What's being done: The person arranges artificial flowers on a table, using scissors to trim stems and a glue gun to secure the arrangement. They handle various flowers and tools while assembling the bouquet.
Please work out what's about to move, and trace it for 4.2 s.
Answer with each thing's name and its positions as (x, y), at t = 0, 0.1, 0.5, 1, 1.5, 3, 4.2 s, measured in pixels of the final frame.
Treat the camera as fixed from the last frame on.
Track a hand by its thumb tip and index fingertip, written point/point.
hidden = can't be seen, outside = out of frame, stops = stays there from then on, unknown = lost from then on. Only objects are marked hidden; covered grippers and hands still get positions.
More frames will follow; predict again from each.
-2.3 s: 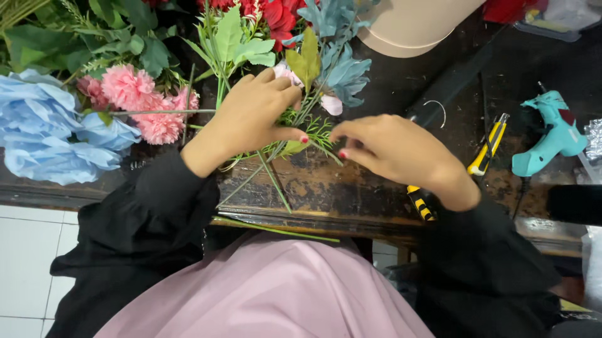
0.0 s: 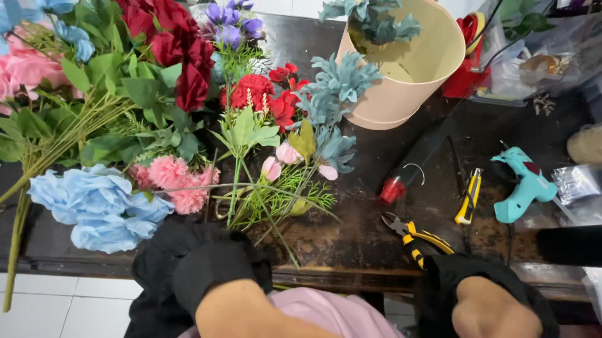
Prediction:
left hand: outside outside (292, 234)/(300, 221) (291, 224)/(285, 209) (290, 220)/(283, 213) stops

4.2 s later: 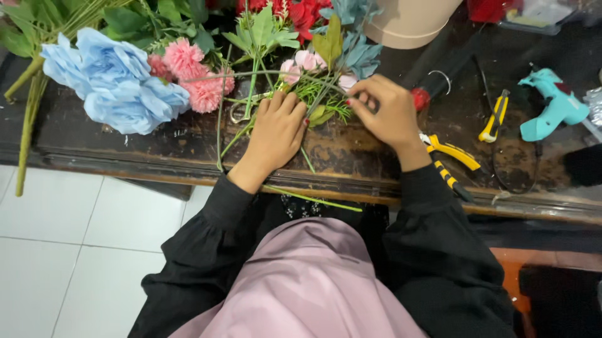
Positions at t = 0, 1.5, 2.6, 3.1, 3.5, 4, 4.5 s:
dusty blue flower branch: (342, 52) outside outside outside outside outside outside
left hand: (308, 129)/(301, 123) outside/(308, 8) outside/(299, 4) (288, 11)/(280, 4) (282, 18)/outside (283, 130)/(261, 107) (277, 132)/(261, 116)
right hand: (352, 107)/(352, 99) (390, 74)/(390, 69) (368, 89)/(364, 85) (377, 91)/(363, 78) (370, 92)/(363, 79) (354, 100)/(350, 88) (351, 102)/(347, 96)

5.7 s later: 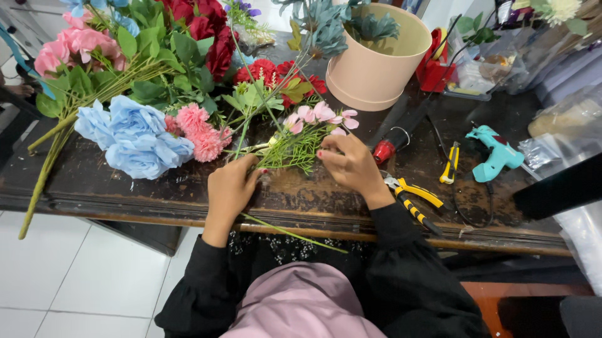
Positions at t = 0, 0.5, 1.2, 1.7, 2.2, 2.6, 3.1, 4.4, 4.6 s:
pale pink flower sprig with feathery leaves: (303, 139) (298, 119) (333, 130) (328, 144) (331, 130) (317, 89) (325, 129) stops
left hand: (262, 177)/(258, 173) (264, 165)/(261, 169) (282, 163)/(283, 167) (289, 178)/(290, 167) (286, 170)/(290, 160) (271, 142)/(275, 136) (293, 170)/(289, 160) stops
right hand: (323, 160)/(320, 162) (318, 165)/(323, 165) (322, 166)/(330, 172) (329, 162)/(324, 156) (319, 165)/(326, 169) (320, 163)/(328, 169) (330, 157)/(327, 167) (318, 168)/(306, 152) (319, 168)/(307, 151)

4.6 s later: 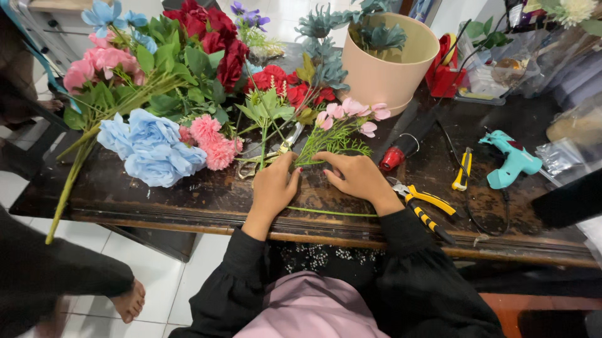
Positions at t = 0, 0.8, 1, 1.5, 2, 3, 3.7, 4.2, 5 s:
right hand: (327, 176)/(315, 160) (325, 168)/(312, 159) (326, 180)/(324, 174) stops

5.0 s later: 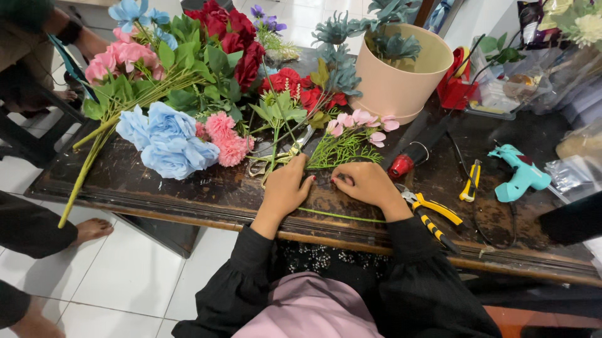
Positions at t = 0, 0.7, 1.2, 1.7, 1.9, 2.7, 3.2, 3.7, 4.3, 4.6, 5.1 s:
left hand: (314, 186)/(310, 170) (314, 186)/(310, 171) (314, 187)/(310, 172) (315, 187)/(309, 171) (315, 186)/(309, 170) (315, 186)/(310, 171) (315, 188)/(310, 172) (316, 187)/(310, 171) (316, 187)/(310, 171) (312, 181)/(310, 170) (304, 173)/(306, 167)
right hand: (336, 188)/(335, 182) (337, 187)/(336, 181) (336, 190)/(335, 184) (336, 190)/(336, 183) (338, 188)/(337, 181) (337, 188)/(337, 182) (337, 188)/(337, 182) (337, 189)/(337, 183) (338, 188)/(338, 183) (338, 184)/(337, 179) (348, 169)/(347, 164)

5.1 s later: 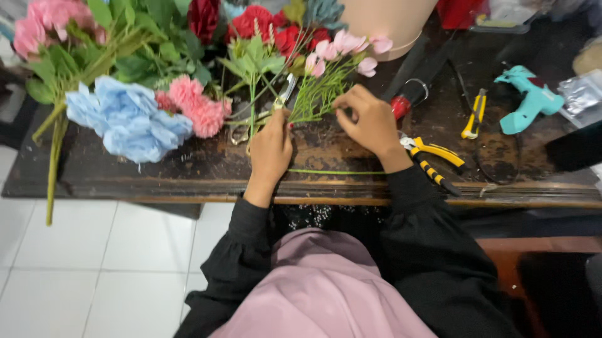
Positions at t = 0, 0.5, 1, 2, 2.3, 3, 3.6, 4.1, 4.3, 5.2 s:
pale pink flower sprig with feathery leaves: (327, 83) (324, 73) (318, 65) (312, 66) (314, 67) (318, 72) (320, 88) (303, 67) (303, 68) (307, 70)
gold-handled scissors: (278, 105) (278, 105) (278, 105) (281, 111) (301, 120) (305, 115) (303, 127) (317, 108) stops
left hand: (289, 130)/(291, 123) (286, 130)/(286, 121) (280, 122)/(283, 111) (277, 124)/(275, 113) (278, 125)/(275, 114) (281, 128)/(280, 118) (286, 133)/(285, 119) (273, 127)/(274, 116) stops
right hand: (338, 119)/(336, 114) (387, 135)/(383, 126) (343, 170)/(334, 162) (283, 161)/(281, 148) (295, 158)/(305, 151) (307, 155)/(306, 141) (306, 151)/(304, 142) (326, 145)/(322, 135) stops

